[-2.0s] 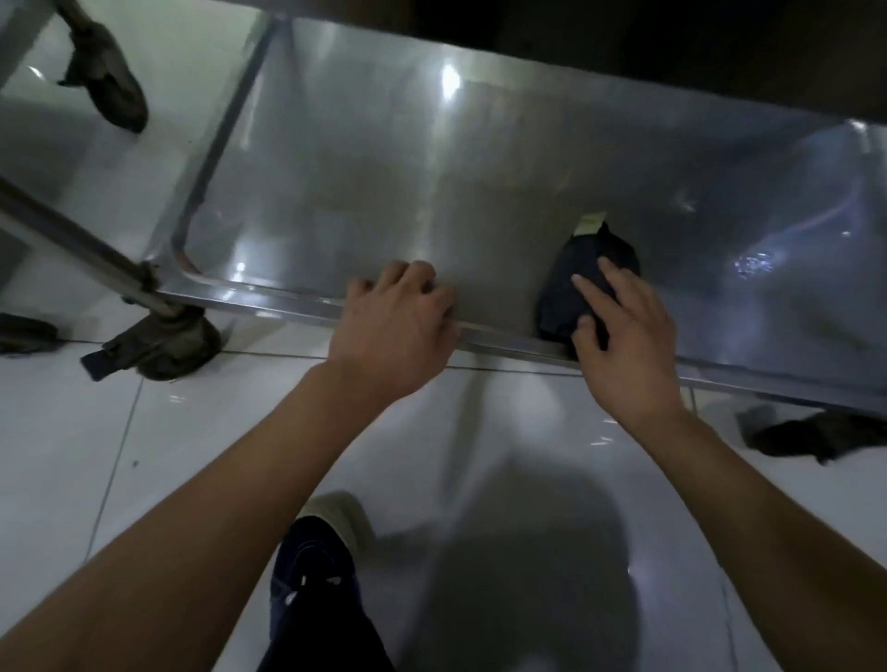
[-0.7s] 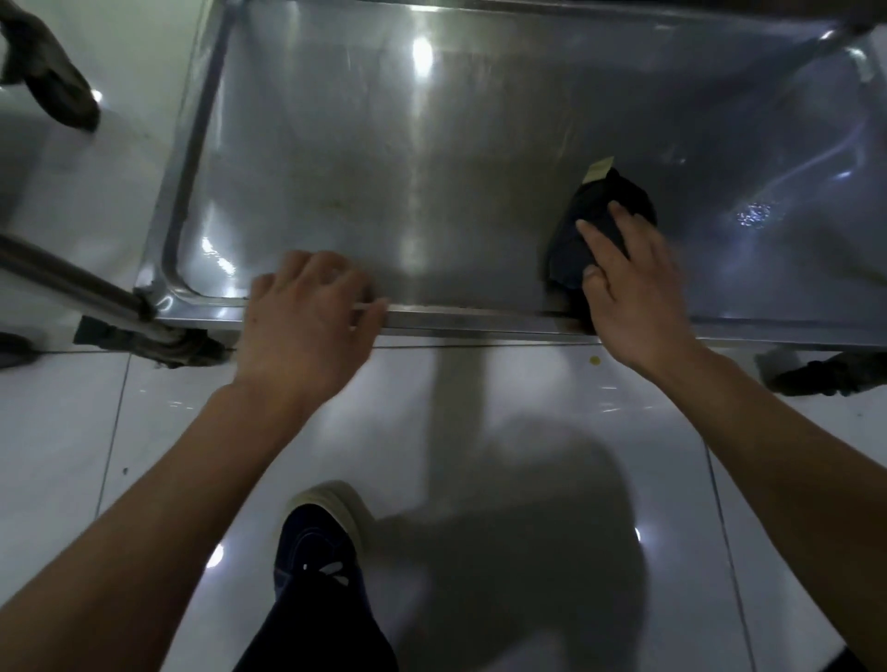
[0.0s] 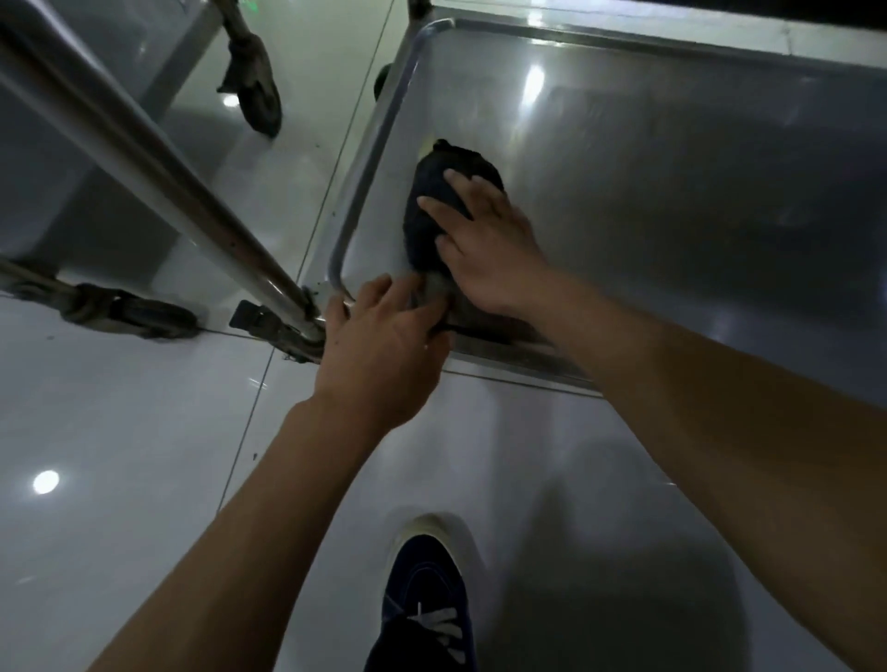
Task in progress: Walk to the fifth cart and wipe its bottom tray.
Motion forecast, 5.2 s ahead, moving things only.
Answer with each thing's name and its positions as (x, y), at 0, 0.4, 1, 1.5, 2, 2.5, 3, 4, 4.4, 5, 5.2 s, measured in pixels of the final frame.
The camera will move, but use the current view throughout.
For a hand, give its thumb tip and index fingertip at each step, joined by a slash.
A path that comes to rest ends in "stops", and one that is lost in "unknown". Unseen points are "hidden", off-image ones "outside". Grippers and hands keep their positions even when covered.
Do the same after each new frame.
dark cleaning cloth with yellow tag: (449, 205) (395, 203) (757, 255) (841, 257) (564, 191) (391, 183) (695, 218) outside outside outside (836, 287)
left hand: (447, 329)/(445, 299) (444, 334)/(440, 288) (626, 324)/(597, 253) (531, 280)/(505, 226) (468, 296)/(454, 248) (455, 297)/(455, 253) (612, 339)/(604, 302) outside/(871, 402) outside outside/(861, 378) (760, 357)/(752, 329)
right hand: (440, 236)/(425, 195) (392, 222)/(370, 189) (763, 296)/(750, 252) (839, 302)/(840, 249) (560, 211)/(544, 179) (392, 209)/(367, 178) (699, 245)/(679, 213) outside outside outside (823, 319)/(796, 274)

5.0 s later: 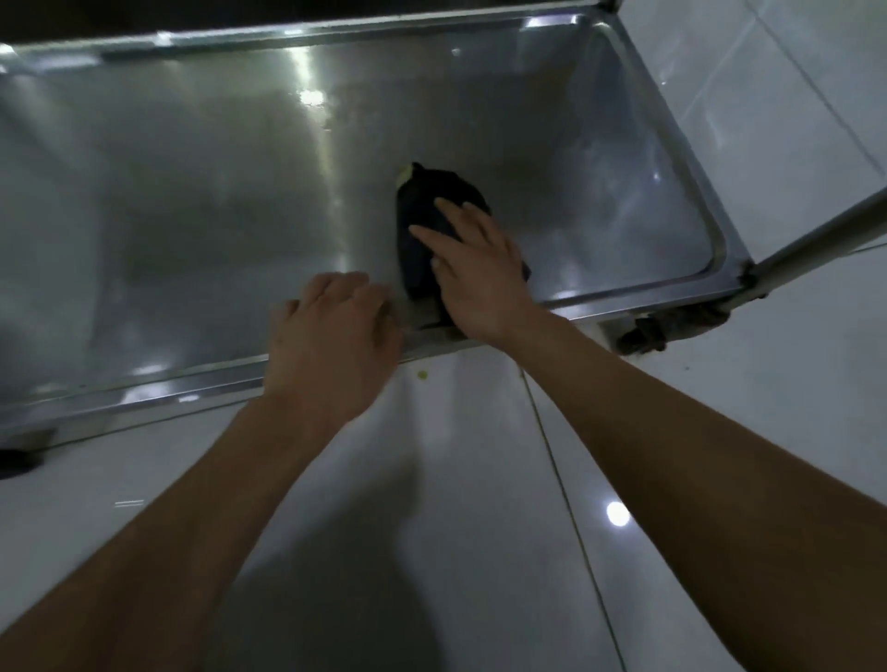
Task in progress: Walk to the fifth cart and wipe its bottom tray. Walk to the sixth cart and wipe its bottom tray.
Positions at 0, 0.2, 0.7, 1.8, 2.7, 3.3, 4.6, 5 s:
dark cleaning cloth with yellow tag: (442, 231) (350, 230) (462, 198) (422, 169) (609, 160) (645, 242) (624, 282) (620, 294)
left hand: (384, 317)/(386, 301) (292, 317)/(299, 291) (411, 269)/(405, 248) (342, 282)/(337, 254) (460, 296)/(447, 293) (501, 322)/(457, 277) (533, 330)/(527, 281) (543, 326)/(552, 305)
right hand: (438, 259)/(416, 225) (348, 262)/(321, 230) (468, 222)/(450, 188) (413, 190)/(395, 161) (608, 179)/(599, 150) (642, 268)/(630, 234) (612, 321)/(609, 264) (612, 337)/(612, 290)

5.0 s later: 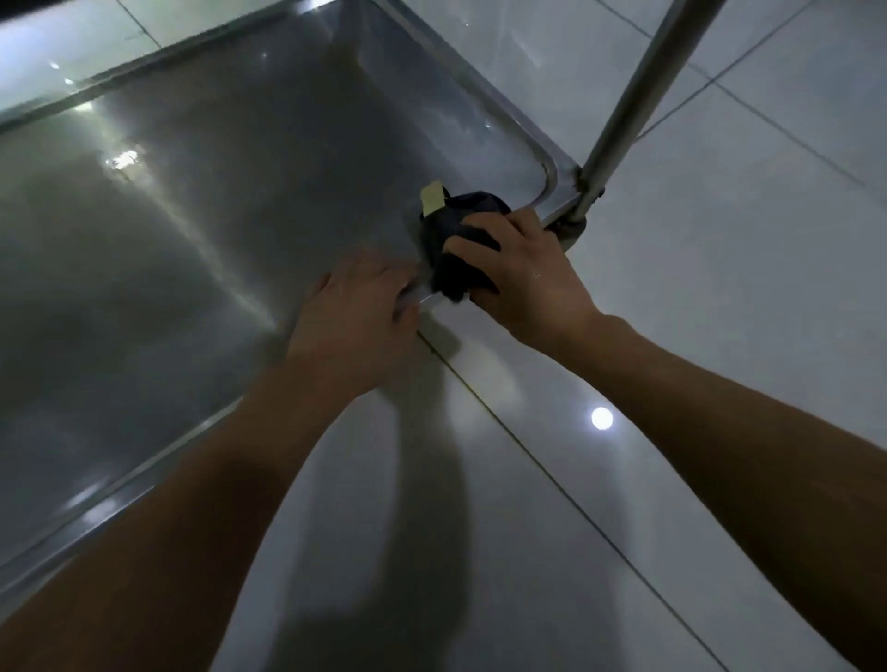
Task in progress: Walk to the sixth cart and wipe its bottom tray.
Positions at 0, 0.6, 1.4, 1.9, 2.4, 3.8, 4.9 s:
dark cleaning cloth with yellow tag: (463, 241) (777, 392) hidden hidden hidden hidden hidden
left hand: (406, 302)/(409, 278) (632, 459)/(615, 368) unknown
right hand: (474, 283)/(455, 241) (786, 455)/(759, 363) unknown

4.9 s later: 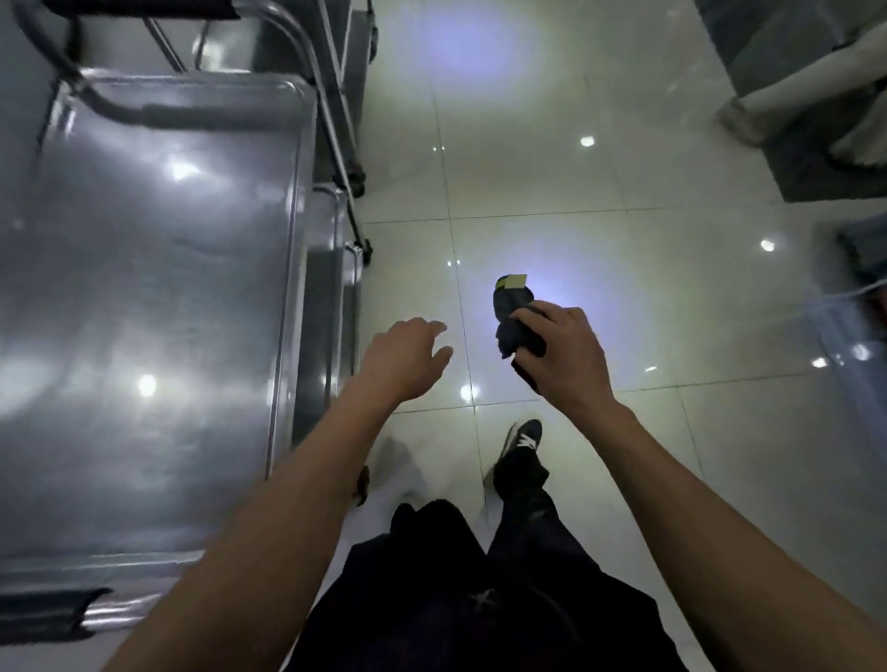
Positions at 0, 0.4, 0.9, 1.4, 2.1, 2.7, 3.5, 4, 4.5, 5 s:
dark cleaning cloth with yellow tag: (517, 323) (478, 253) (432, 236) (434, 278) (418, 379) (363, 379) (337, 410) (334, 454) (330, 488) (329, 410)
left hand: (447, 347)/(441, 325) (441, 275)/(422, 265) (417, 283)/(399, 283) (457, 328)/(436, 335) (434, 429)/(417, 429) (385, 435)/(369, 436) (361, 465)/(353, 469) (369, 472)/(351, 473) (374, 479)/(355, 484) (361, 425)/(347, 428)
right hand: (526, 354)/(515, 322) (503, 264)/(484, 247) (455, 237)/(432, 229) (451, 273)/(427, 272) (427, 372)/(408, 370) (369, 377)/(353, 372) (348, 415)/(331, 415) (348, 451)/(333, 461) (342, 485)/(332, 498) (339, 410)/(329, 416)

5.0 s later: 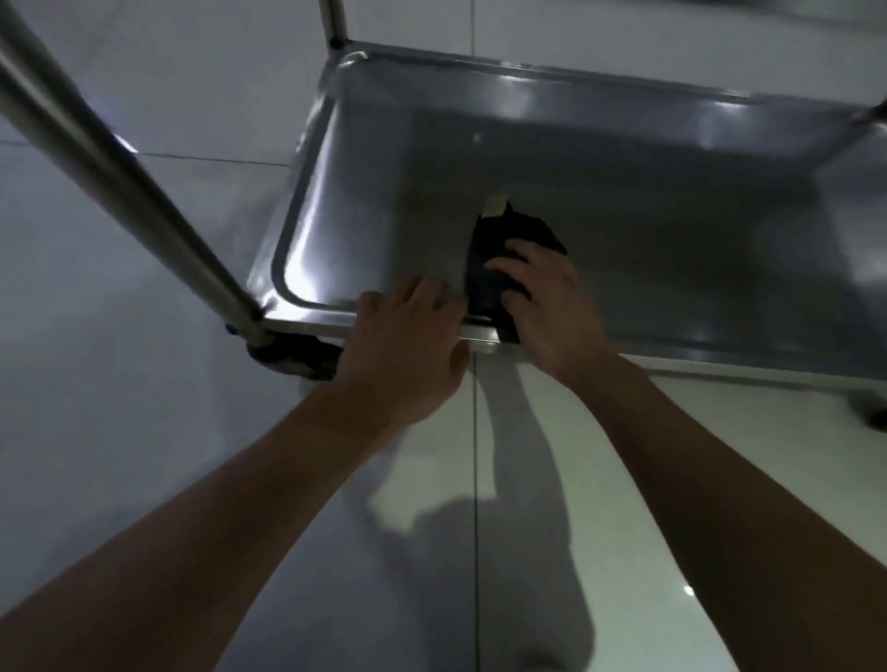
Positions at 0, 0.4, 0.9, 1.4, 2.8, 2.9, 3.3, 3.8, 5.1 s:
dark cleaning cloth with yellow tag: (510, 263) (655, 284) (652, 271) (455, 227) (711, 249) (710, 248) (607, 219) (358, 183) (673, 303)
left hand: (462, 341)/(455, 307) (567, 344)/(555, 325) (464, 310)/(452, 296) (362, 305)/(368, 306) (575, 314)/(571, 309) (582, 310)/(579, 303) (423, 269)/(407, 253) (346, 285)/(353, 261) (579, 371)/(580, 344)
right hand: (509, 290)/(492, 267) (648, 306)/(635, 277) (645, 298)/(642, 263) (446, 250)/(438, 224) (704, 268)/(700, 241) (702, 264)/(695, 239) (610, 240)/(591, 220) (366, 205)/(332, 190) (673, 331)/(651, 303)

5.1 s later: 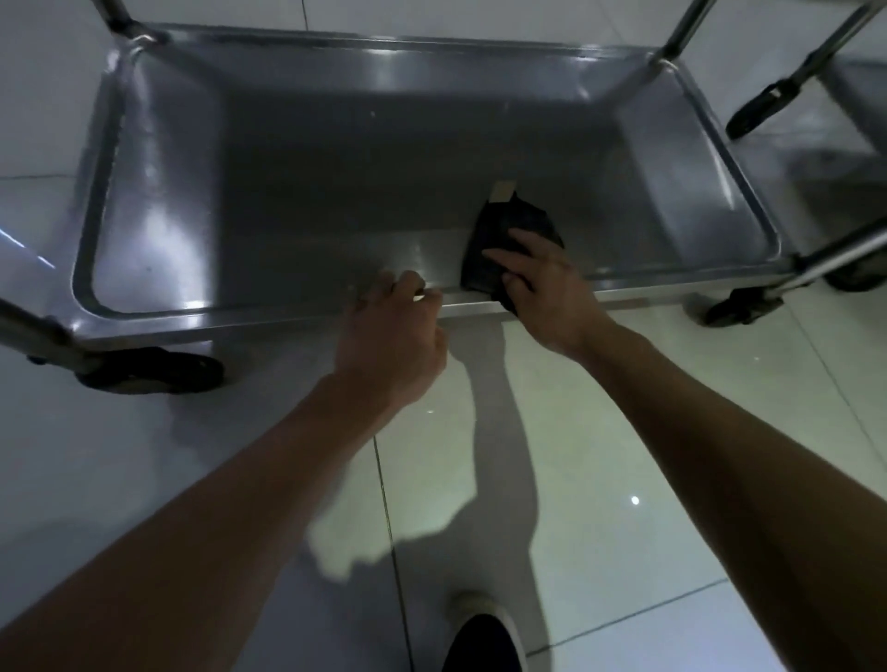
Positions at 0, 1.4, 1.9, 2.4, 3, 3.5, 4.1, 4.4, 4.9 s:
dark cleaning cloth with yellow tag: (507, 248) (717, 227) (754, 235) (737, 273) (578, 237) (478, 214) (730, 210) (737, 209) (535, 190)
left hand: (433, 327)/(435, 302) (658, 275)/(646, 259) (656, 311)/(652, 276) (628, 362)/(642, 302) (467, 305)/(464, 287) (465, 301)/(460, 276) (599, 274)/(583, 254) (597, 274)/(586, 247) (450, 274)/(440, 254)
right hand: (510, 274)/(492, 252) (720, 246)/(708, 218) (755, 251)/(741, 227) (738, 297)/(729, 266) (564, 259)/(556, 222) (481, 241)/(458, 207) (724, 228)/(723, 204) (727, 225)/(720, 200) (524, 208)/(514, 178)

